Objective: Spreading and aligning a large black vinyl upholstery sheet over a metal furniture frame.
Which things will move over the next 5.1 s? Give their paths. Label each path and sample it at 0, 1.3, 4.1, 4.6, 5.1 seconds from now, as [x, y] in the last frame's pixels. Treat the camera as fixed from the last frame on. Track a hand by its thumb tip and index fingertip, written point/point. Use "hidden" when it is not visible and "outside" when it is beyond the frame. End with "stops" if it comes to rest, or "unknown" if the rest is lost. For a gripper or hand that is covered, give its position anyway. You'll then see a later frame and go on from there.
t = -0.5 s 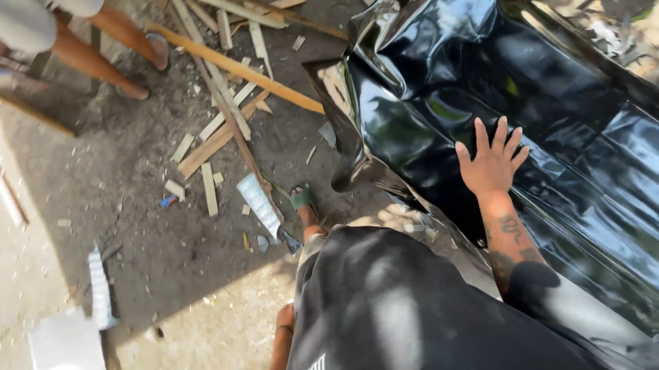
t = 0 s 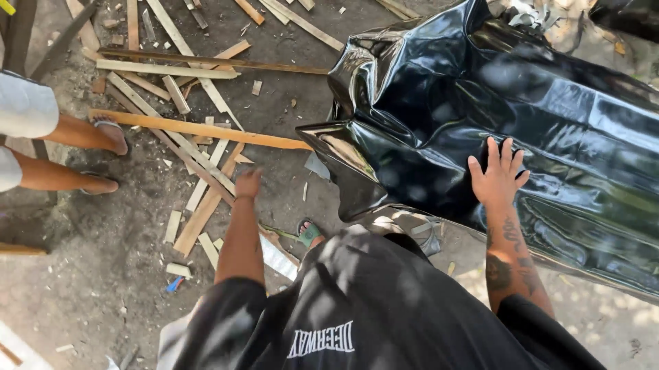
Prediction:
large glossy black vinyl sheet: [535, 149] [550, 124] [492, 172] [512, 168] [540, 163]
left hand: [261, 167]/[257, 169] [340, 75]/[323, 79] unknown
right hand: [470, 156]/[490, 138] [470, 152]/[492, 132] outside unknown

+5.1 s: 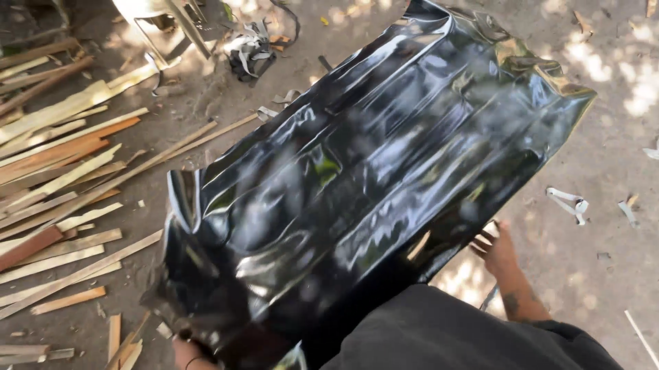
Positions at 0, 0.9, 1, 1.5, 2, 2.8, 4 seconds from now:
large glossy black vinyl sheet: [360, 185] [354, 221] [360, 220] [360, 226] [362, 223] [366, 222] [371, 216]
left hand: [195, 328]/[186, 326] outside outside outside outside [202, 339]/[174, 343] [258, 328]/[227, 323]
right hand: [505, 220]/[490, 218] [472, 236]/[457, 243] [473, 238]/[456, 245] [464, 248]/[452, 266] [464, 248]/[443, 274] [461, 231]/[489, 225] [418, 198]/[429, 168]

